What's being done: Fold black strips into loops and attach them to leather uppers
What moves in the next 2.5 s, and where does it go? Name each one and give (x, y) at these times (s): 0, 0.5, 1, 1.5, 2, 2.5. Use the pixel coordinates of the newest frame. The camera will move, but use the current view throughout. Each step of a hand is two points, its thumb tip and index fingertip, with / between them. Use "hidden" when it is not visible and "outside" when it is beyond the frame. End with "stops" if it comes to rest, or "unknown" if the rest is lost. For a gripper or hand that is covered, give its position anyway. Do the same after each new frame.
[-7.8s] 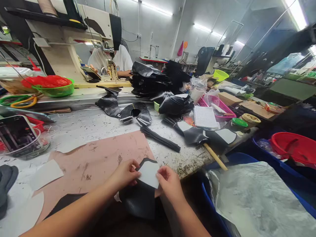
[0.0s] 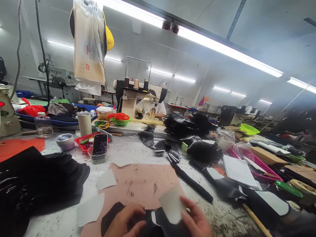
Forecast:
black leather upper: (151, 223) (151, 228) (151, 228) (152, 220) (151, 215) (152, 215)
white reinforcement patch: (171, 205) (130, 231) (123, 223) (121, 222) (121, 220) (122, 219)
left hand: (144, 215)/(144, 213) (124, 227)/outside (110, 233)/outside (109, 215)/(107, 217) (111, 214)/(107, 218) (108, 223)/(117, 221)
right hand: (176, 204)/(173, 195) (146, 227)/(145, 223) (128, 219)/(128, 213) (127, 227)/(125, 222) (128, 224)/(125, 221) (125, 227)/(126, 221)

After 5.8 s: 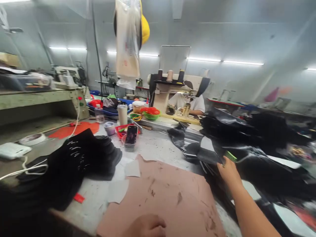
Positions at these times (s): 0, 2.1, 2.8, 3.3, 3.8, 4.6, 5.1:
black leather upper: (210, 153) (223, 161) stops
black leather upper: hidden hidden hidden hidden outside (170, 235) outside
white reinforcement patch: (207, 143) (251, 184) stops

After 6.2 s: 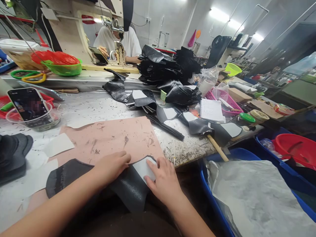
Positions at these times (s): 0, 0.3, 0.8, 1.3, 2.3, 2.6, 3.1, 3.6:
black leather upper: (109, 181) (113, 185) (103, 170) (105, 168) (110, 165) (110, 165) (112, 163) (115, 161)
white reinforcement patch: (144, 169) (149, 169) (143, 139) stops
white reinforcement patch: (78, 122) (78, 122) (79, 127) (83, 137) (94, 200) (94, 204) (96, 191) (97, 190)
left hand: (126, 164)/(127, 167) (106, 194)/(118, 179) (92, 179)/(97, 169) unknown
right hand: (147, 174)/(147, 160) (155, 173)/(156, 153) (81, 132)/(83, 129) (72, 134)/(64, 134) (94, 190)/(88, 191) (95, 195)/(88, 198) (93, 185)/(88, 186) (95, 182)/(91, 183)

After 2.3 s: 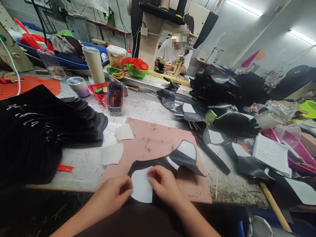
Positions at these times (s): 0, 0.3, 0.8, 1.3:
white reinforcement patch: (142, 185) (142, 188) (141, 177) (141, 177)
left hand: (129, 190)/(130, 195) (129, 192)/(129, 198) (129, 178)/(130, 182) (129, 176)/(130, 182)
right hand: (152, 179)/(148, 177) (153, 183)/(149, 183) (148, 173)/(144, 172) (149, 171)/(145, 170)

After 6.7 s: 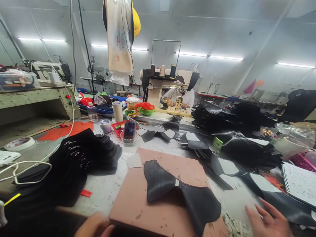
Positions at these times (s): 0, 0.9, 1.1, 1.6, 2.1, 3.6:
white reinforcement patch: hidden (152, 198) (148, 191) (149, 187) stops

